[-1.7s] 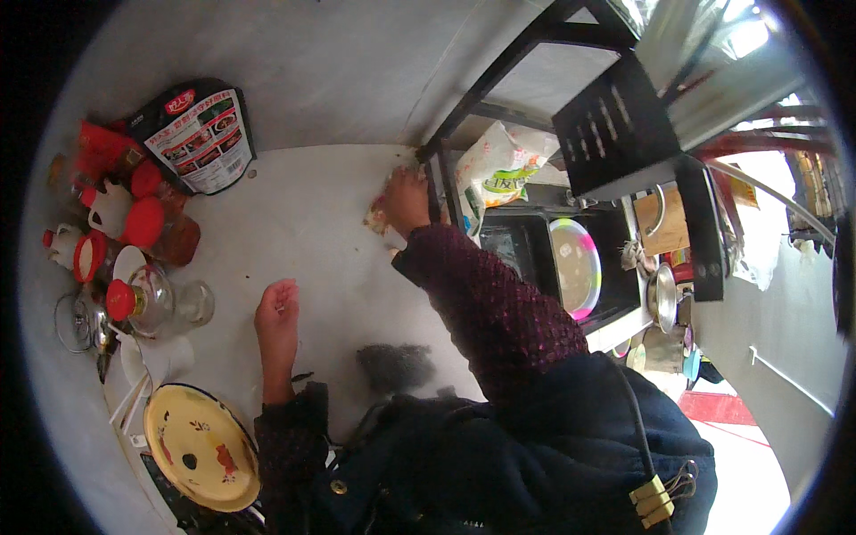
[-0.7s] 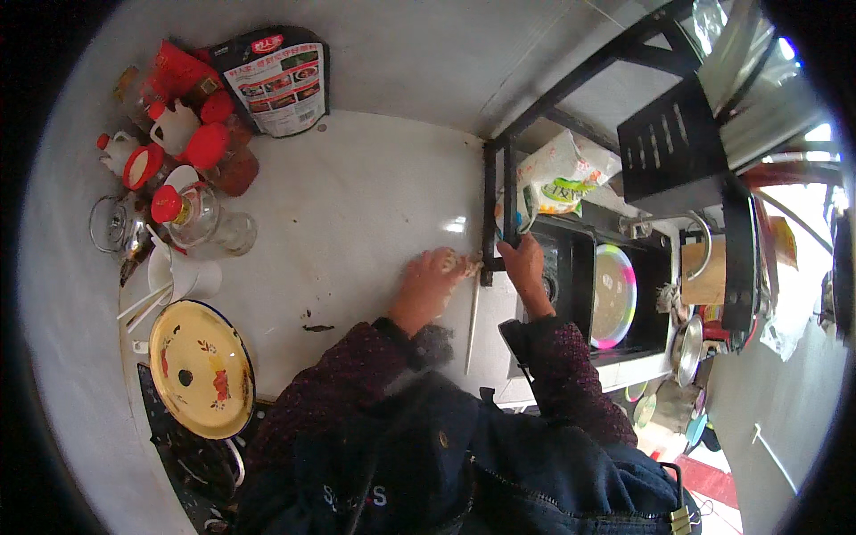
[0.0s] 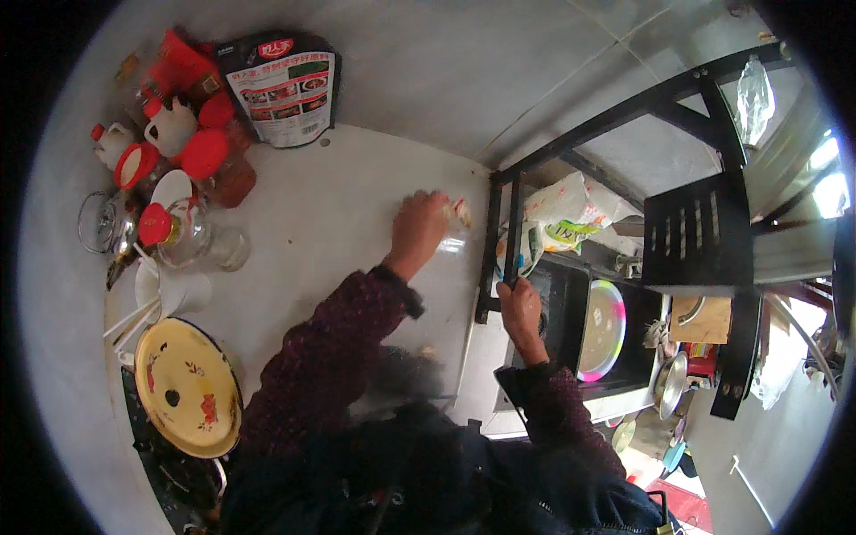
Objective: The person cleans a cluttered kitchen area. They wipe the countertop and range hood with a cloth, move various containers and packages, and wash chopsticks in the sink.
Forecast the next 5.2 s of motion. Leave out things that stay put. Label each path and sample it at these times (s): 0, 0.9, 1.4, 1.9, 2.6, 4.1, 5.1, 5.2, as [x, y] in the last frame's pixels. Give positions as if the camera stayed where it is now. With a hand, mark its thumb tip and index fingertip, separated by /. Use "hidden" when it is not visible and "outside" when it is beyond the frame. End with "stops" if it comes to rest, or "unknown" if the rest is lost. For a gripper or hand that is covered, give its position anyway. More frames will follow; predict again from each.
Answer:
small floral cloth: [452, 211] [501, 142] [535, 143] [501, 164] [465, 170] [436, 128] [477, 232] [474, 244]
left hand: [440, 216]/[441, 204] [500, 151]/[503, 125] [519, 162]/[522, 156] [503, 174]/[501, 167] [475, 190]/[480, 175] [441, 132]/[437, 130] [468, 231]/[470, 224] [465, 243]/[467, 236]

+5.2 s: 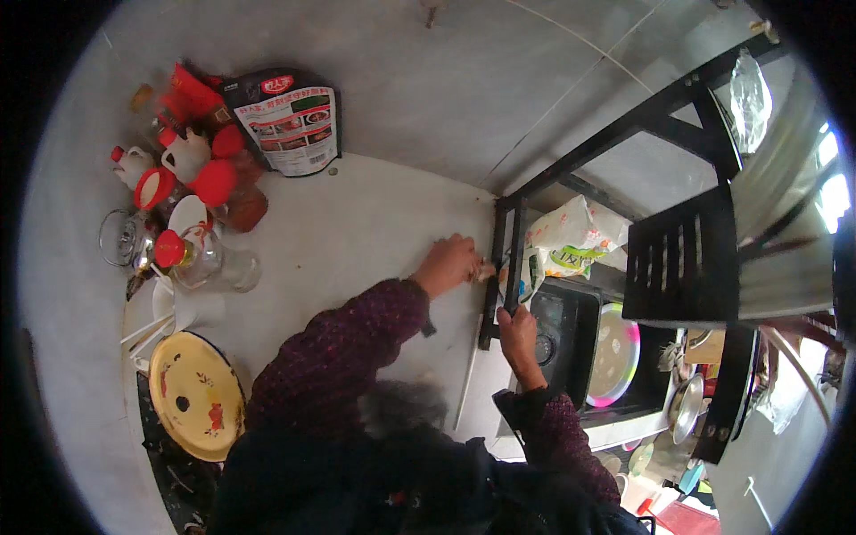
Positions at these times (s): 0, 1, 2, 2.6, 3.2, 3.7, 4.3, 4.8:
small floral cloth: [480, 270] [335, 333] [333, 334] [332, 335] [332, 336] [328, 339] [330, 345] [319, 345]
steel wool scrubber: [403, 407] [417, 354] [471, 208] [471, 202] [456, 201] [458, 200] [464, 287] [440, 229]
left hand: [471, 269]/[474, 262] [329, 333]/[323, 318] [334, 344]/[321, 326] [332, 344]/[319, 328] [330, 344]/[317, 329] [322, 344]/[312, 328] [325, 350]/[315, 336] [314, 352]/[303, 338]
right hand: [499, 310]/[507, 318] [433, 351]/[430, 321] [480, 221]/[485, 213] [479, 220]/[483, 207] [467, 216]/[472, 208] [468, 207]/[473, 198] [472, 278]/[476, 276] [461, 244]/[446, 225]

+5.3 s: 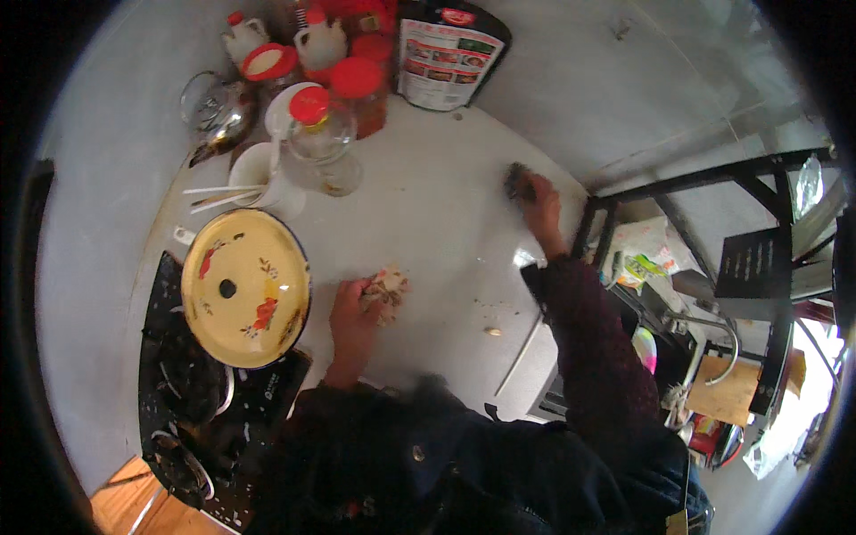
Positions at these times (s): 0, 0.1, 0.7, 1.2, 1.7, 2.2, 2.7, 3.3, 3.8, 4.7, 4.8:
small floral cloth: [385, 292] [379, 307] [361, 331] [357, 288] [453, 323] [489, 431] [446, 251] [434, 284] stops
steel wool scrubber: [518, 183] [500, 176] [401, 168] [475, 279] [520, 413] [538, 456] [486, 414] stops
white chopstick: [519, 354] [519, 354] [519, 354] [519, 354] [519, 354] [519, 354] [519, 354] [529, 328] [570, 391] [661, 355] [673, 359]
left hand: [378, 300]/[369, 282] [373, 313]/[364, 296] [360, 343]/[346, 326] [357, 299]/[345, 279] [438, 332]/[452, 312] [490, 419]/[499, 416] [438, 254]/[438, 241] [478, 300]/[493, 280] [560, 392]/[576, 381] [646, 368]/[639, 374] [658, 373]/[652, 378]
right hand: [523, 204]/[523, 178] [499, 194]/[495, 170] [411, 184]/[397, 168] [482, 290]/[474, 257] [518, 422]/[526, 393] [538, 454]/[546, 425] [502, 387]/[521, 369] [525, 353]/[528, 352] [575, 401]/[571, 400] [672, 315]/[667, 311] [671, 316]/[666, 312]

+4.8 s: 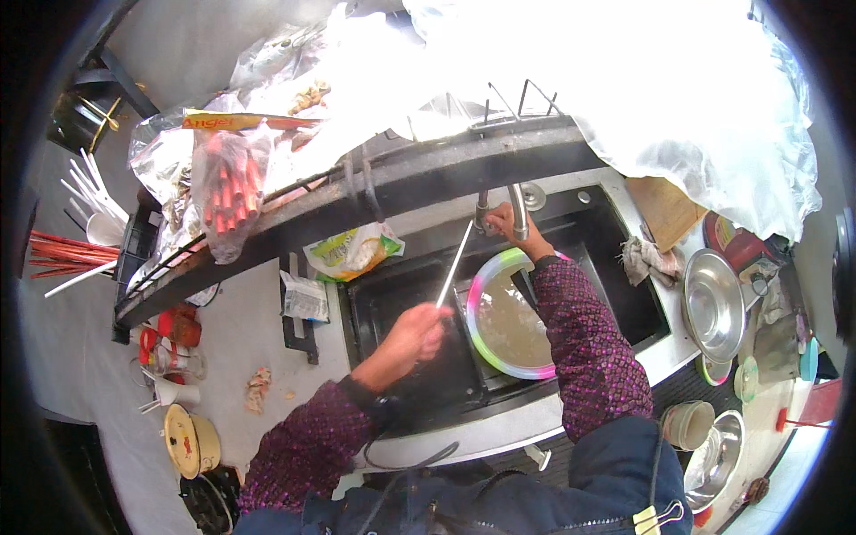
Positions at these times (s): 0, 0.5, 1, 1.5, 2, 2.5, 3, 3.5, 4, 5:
white chopstick: [452, 272] [512, 248] [492, 237] hidden hidden hidden hidden hidden [505, 273] [509, 277]
left hand: [440, 306]/[452, 315] [515, 240]/[527, 237] [491, 250]/[501, 248] [497, 241]/[501, 238] [500, 228]/[507, 229] [487, 238]/[495, 238] [485, 241]/[499, 241] [507, 273]/[513, 287] [506, 273]/[510, 293] [518, 297]/[517, 297]
right hand: [487, 218]/[488, 219] [529, 254]/[525, 248] [487, 224]/[483, 218] [493, 218]/[488, 216] [521, 226]/[514, 229] [515, 229]/[509, 235] [517, 225]/[512, 233] [507, 235]/[503, 243] [490, 217]/[488, 226] [482, 243]/[488, 261]

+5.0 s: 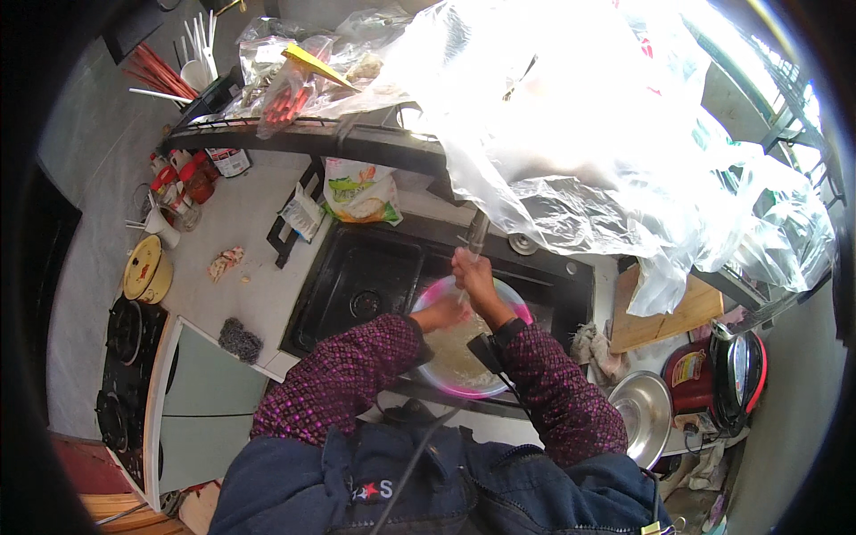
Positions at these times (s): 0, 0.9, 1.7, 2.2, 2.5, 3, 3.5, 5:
white chopstick: [463, 288] [464, 282] [92, 120] [184, 51] [198, 67] hidden hidden [266, 71]
left hand: [466, 314]/[466, 314] [465, 287]/[469, 289] [94, 112]/[108, 105] [195, 59]/[186, 64] [196, 49]/[194, 62] [187, 37]/[182, 54] [191, 45]/[189, 47] [207, 215]/[213, 213]
right hand: [456, 249]/[454, 266] [459, 276]/[452, 281] [476, 323]/[474, 323] [490, 317]/[491, 312] [521, 237]/[523, 228] [519, 205]/[517, 200] [542, 205]/[541, 197] [282, 76]/[284, 70]

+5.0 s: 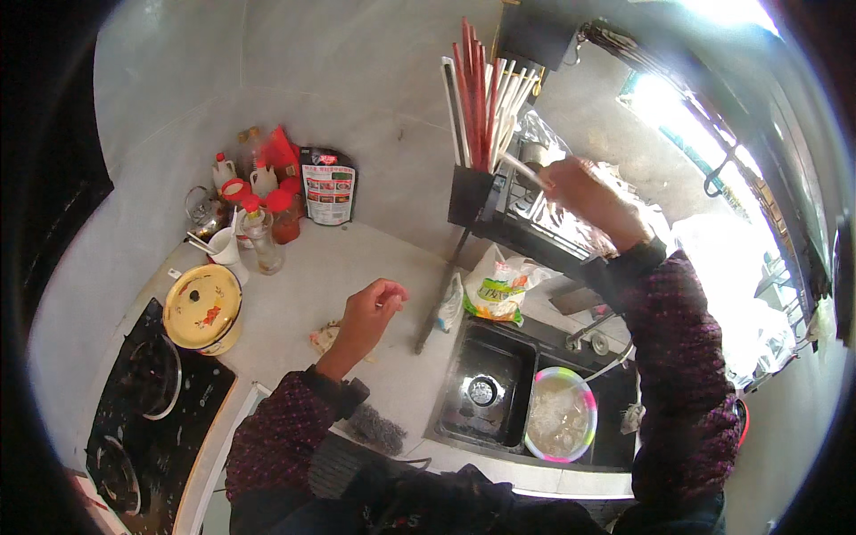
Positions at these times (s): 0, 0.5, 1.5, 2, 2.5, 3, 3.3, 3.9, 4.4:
steel wool scrubber: [377, 428] [377, 428] [377, 428] [377, 428] [376, 428] [376, 436] [377, 433] [379, 434] [410, 390]
white chopstick: [527, 171] [520, 180] [544, 109] hidden hidden hidden hidden hidden hidden
left hand: [398, 292]/[402, 291] [447, 270]/[451, 268] [440, 275]/[445, 274] [412, 303]/[418, 301] [357, 419]/[357, 397] [363, 453]/[360, 412] [363, 448]/[360, 410] [365, 445]/[362, 415] [405, 390]/[393, 383]
right hand: [552, 192]/[554, 187] [531, 193]/[537, 194] [520, 143]/[522, 139] [526, 167]/[509, 138] [550, 361]/[545, 353] [566, 338]/[555, 332] [561, 332]/[554, 331] [559, 337]/[558, 336] [424, 411]/[423, 366]

